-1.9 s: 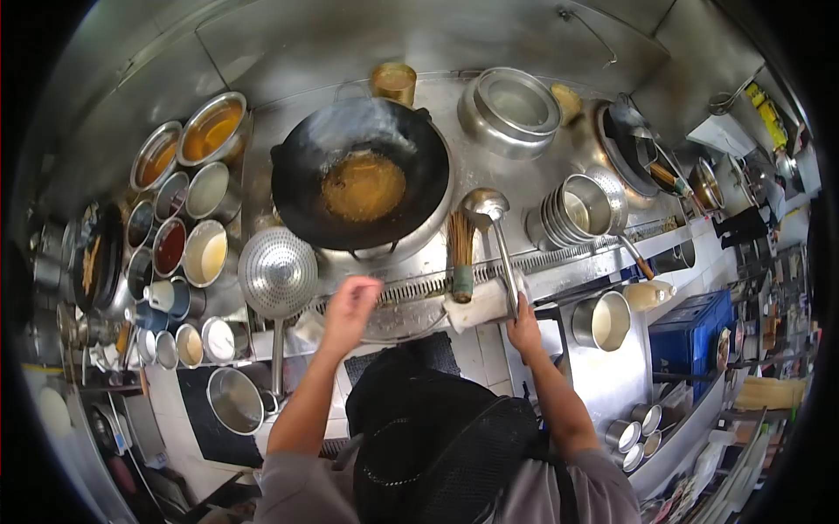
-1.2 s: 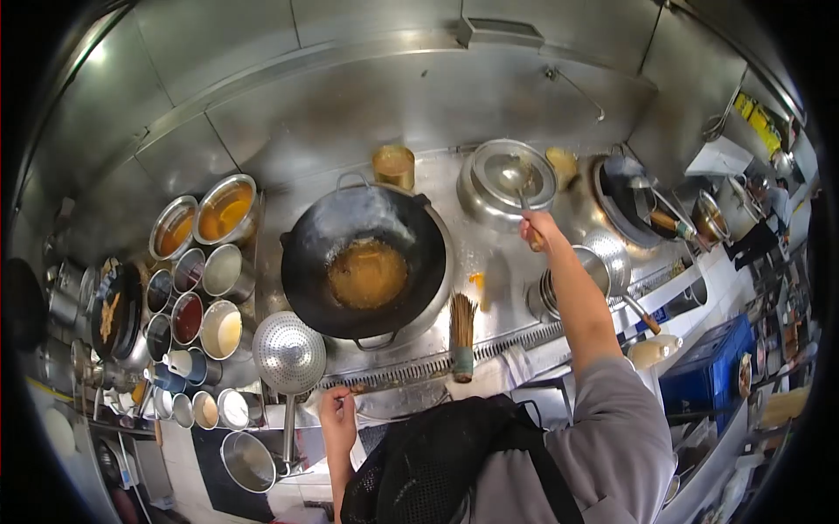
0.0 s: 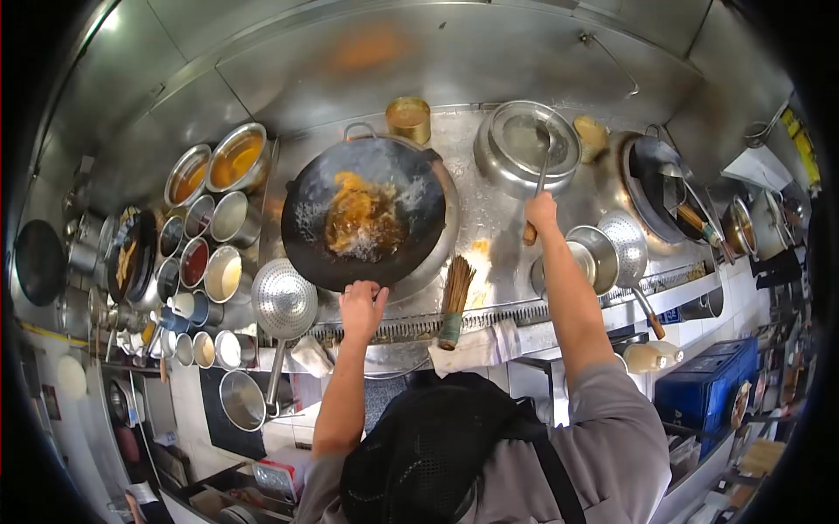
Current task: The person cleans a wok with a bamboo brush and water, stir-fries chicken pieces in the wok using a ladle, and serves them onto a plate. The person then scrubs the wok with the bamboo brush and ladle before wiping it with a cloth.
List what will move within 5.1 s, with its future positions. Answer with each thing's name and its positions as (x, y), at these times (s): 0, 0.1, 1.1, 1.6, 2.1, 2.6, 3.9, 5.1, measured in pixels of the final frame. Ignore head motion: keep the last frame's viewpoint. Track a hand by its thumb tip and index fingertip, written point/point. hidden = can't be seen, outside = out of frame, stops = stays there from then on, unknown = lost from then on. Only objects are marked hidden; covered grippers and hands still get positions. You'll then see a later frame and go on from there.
long steel ladle with wooden grip: (544, 166) (540, 169) (307, 275) (280, 280) (240, 292) (191, 292) (249, 281) (284, 280)
bamboo wok brush: (455, 301) (455, 301) (455, 301) (452, 297) (449, 248) (367, 222) (356, 232) (349, 216)
left hand: (383, 287)/(376, 285) (384, 289)/(376, 290) (387, 333)/(367, 309) (266, 341)/(252, 325) (245, 338)/(244, 332) (264, 331)/(254, 328) (271, 333)/(266, 320) (305, 336)/(322, 335)
right hand: (531, 193)/(537, 195) (533, 187)/(532, 194) (359, 282)/(351, 285) (432, 326)/(457, 304) (441, 276)/(436, 270) (382, 239)/(374, 213) (373, 232)/(366, 206) (370, 240)/(363, 211)

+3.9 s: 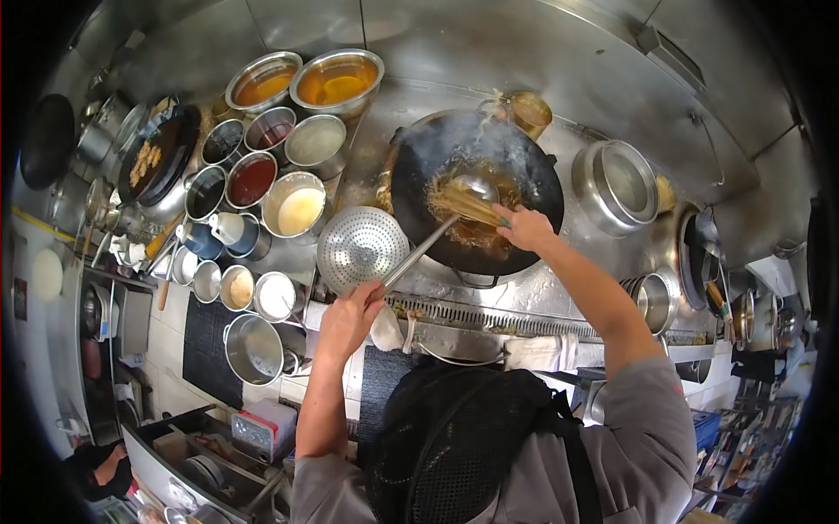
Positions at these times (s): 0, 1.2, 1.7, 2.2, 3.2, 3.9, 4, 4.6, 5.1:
long steel ladle with wooden grip: (433, 240) (464, 249) (469, 230) (466, 235) (459, 231) (493, 225) (503, 241) (605, 270) (603, 290)
bamboo wok brush: (475, 210) (482, 192) (524, 164) (520, 192) (571, 136) (604, 186) (633, 186) (735, 232) (662, 268)
left hand: (382, 299)/(378, 281) (420, 311)/(435, 313) (426, 302)/(433, 307) (424, 305)/(430, 308) (414, 311)/(405, 298) (395, 324)/(389, 300) (401, 332)/(397, 310) (506, 395)/(515, 366) (516, 395)/(512, 366)
right hand: (503, 218)/(502, 189) (501, 225)/(503, 195) (533, 199)/(543, 177) (532, 207)/(534, 185) (570, 170)/(590, 150) (643, 218)/(629, 183) (668, 219)/(661, 182) (716, 285)/(734, 262) (653, 313)/(668, 292)

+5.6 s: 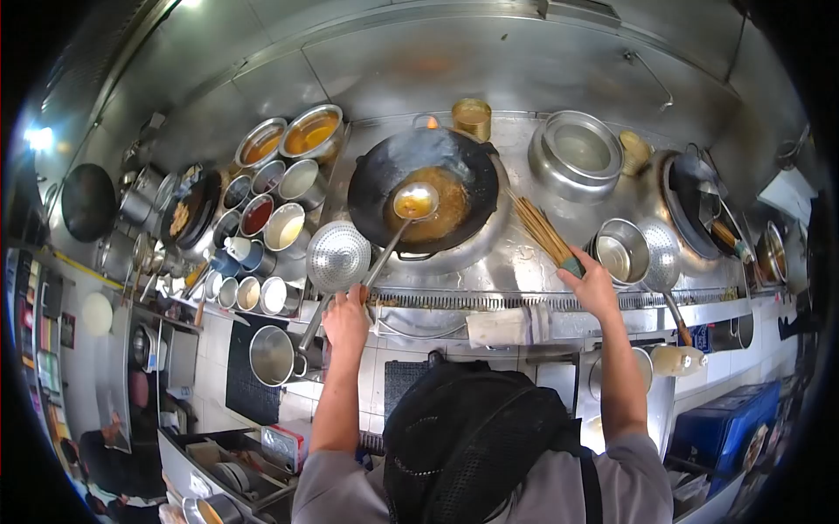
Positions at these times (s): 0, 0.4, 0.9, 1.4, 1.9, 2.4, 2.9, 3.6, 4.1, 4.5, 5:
long steel ladle with wooden grip: (393, 244) (411, 229) (462, 203) (512, 216) (519, 280) (524, 267) stops
bamboo wok brush: (545, 234) (579, 145) (627, 67) (641, 129) (495, 201) (411, 215) (401, 213) (394, 225) (379, 184) (399, 158) (451, 216)
small white cloth: (354, 311) (354, 311) (354, 311) (354, 311) (354, 311) (347, 305) (347, 298) (408, 257) (411, 261) (407, 259) (401, 255)
left hand: (366, 303)/(354, 284) (398, 312)/(397, 301) (407, 346)/(418, 317) (454, 350)/(462, 315) (494, 346)/(498, 335) (350, 314)/(335, 310) (350, 296)/(351, 292) (399, 245)/(410, 246) (417, 253)/(411, 253) (413, 252)/(408, 255) (402, 250)/(406, 258)
right hand: (562, 272)/(574, 247) (575, 200)/(593, 179) (651, 118)/(658, 83) (636, 190)/(662, 162) (525, 237)/(533, 213) (437, 222)/(438, 204) (419, 228)/(425, 209) (416, 234)/(417, 217) (379, 188)/(386, 188) (389, 163)/(396, 168) (468, 221)/(463, 202)

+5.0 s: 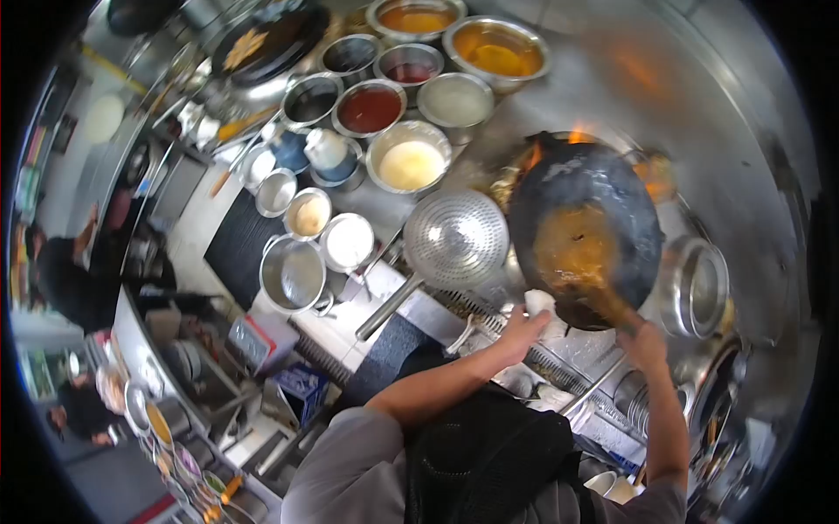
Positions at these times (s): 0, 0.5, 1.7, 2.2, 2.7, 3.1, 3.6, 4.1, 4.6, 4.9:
bamboo wok brush: (610, 307) (582, 289) (594, 297) (559, 242) (595, 224) (622, 311) (570, 253) (600, 220) (634, 235) (552, 227)
left hand: (548, 308)/(535, 302) (549, 312)/(539, 303) (547, 317)/(540, 305) (548, 315)/(541, 302) stops
right hand: (621, 332)/(628, 304) (595, 320)/(606, 291) (594, 327)/(608, 302) (566, 278)/(569, 261) (589, 253)/(602, 243) (626, 345)/(636, 321) (576, 291)/(581, 275) (595, 253)/(609, 238) (629, 270)/(645, 249) (559, 272)/(565, 247)

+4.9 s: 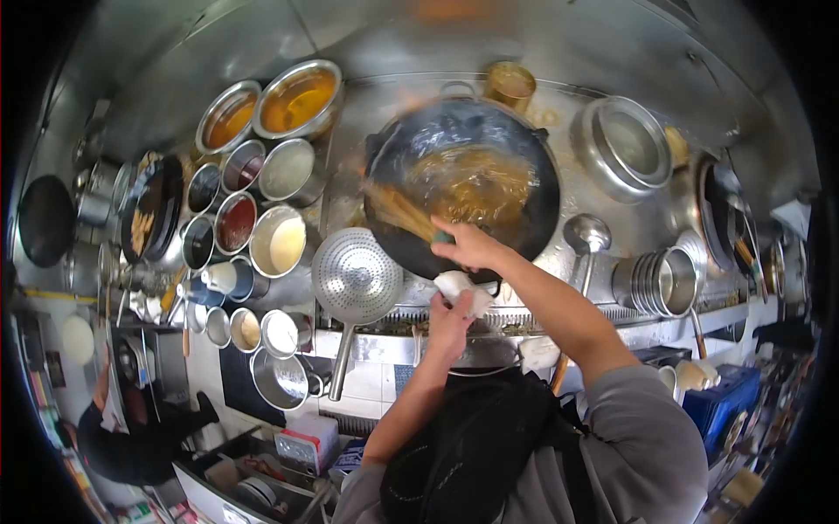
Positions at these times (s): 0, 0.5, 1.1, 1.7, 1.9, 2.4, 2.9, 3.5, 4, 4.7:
black wok: (461, 190) (472, 197) (490, 205) (521, 180) (490, 183) (464, 195) (511, 219) (460, 193) stops
bamboo wok brush: (406, 215) (617, 248) (597, 260) (537, 295) (621, 208) (560, 332) (618, 262) (693, 78) (428, 207) (511, 176)
small white cloth: (463, 290) (464, 292) (485, 321) (479, 311) (462, 299) (452, 290) (443, 327) (449, 285) (456, 286) (426, 313)
left hand: (466, 289)/(459, 282) (471, 284)/(469, 273) (492, 316)/(474, 303) (486, 310)/(463, 290) (469, 296)/(450, 275) (451, 275)/(452, 271) (454, 332)/(441, 306) (452, 278)/(446, 270) (453, 276)/(446, 273) (419, 298)/(415, 295)
right hand: (437, 247)/(437, 220) (594, 279)/(609, 249) (586, 278)/(571, 256) (536, 325)/(549, 286) (603, 232)/(613, 203) (554, 367)/(573, 334) (591, 279)/(609, 247) (650, 103)/(689, 93) (477, 238)/(475, 208) (547, 199)/(555, 173)

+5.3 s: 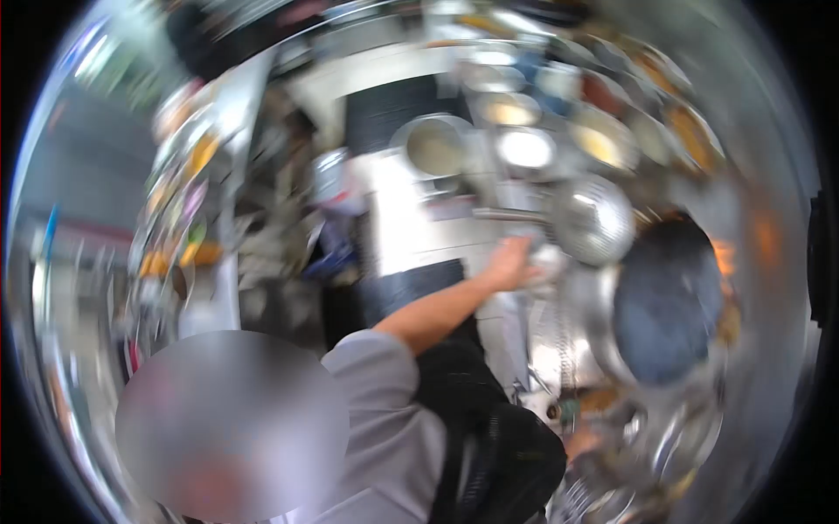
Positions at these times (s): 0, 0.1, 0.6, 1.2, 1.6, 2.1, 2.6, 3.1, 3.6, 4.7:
long steel ladle with wooden grip: (629, 426) (633, 421) (649, 395) (666, 361) (628, 401) (642, 411) (674, 380) (654, 380) (669, 345) (672, 354)
small steel bowl: hidden hidden (202, 420) (219, 413) (431, 318) (695, 306) (685, 277) (272, 294) (220, 423) hidden
steel bowl of chicken pieces: hidden (191, 377) (191, 377) (191, 377) (191, 377) (191, 377) (191, 377) (191, 377) (191, 377) (306, 281)
left hand: (534, 269)/(527, 235) (506, 275)/(492, 242) (206, 355)/(199, 363) (231, 422)/(231, 418) (408, 329)/(406, 310) (669, 280)/(683, 278) (655, 258)/(659, 252) (281, 309)/(277, 301) (223, 388)/(233, 386) (298, 315)/(294, 301)
right hand: (582, 425)/(591, 429) (597, 416)/(601, 417) (633, 357)/(630, 356) (627, 373)/(629, 367) (605, 420)/(618, 416) (609, 472)/(632, 460) (640, 450)/(661, 438) (637, 443)/(651, 423) (632, 380)/(641, 364) (637, 382)/(652, 379)

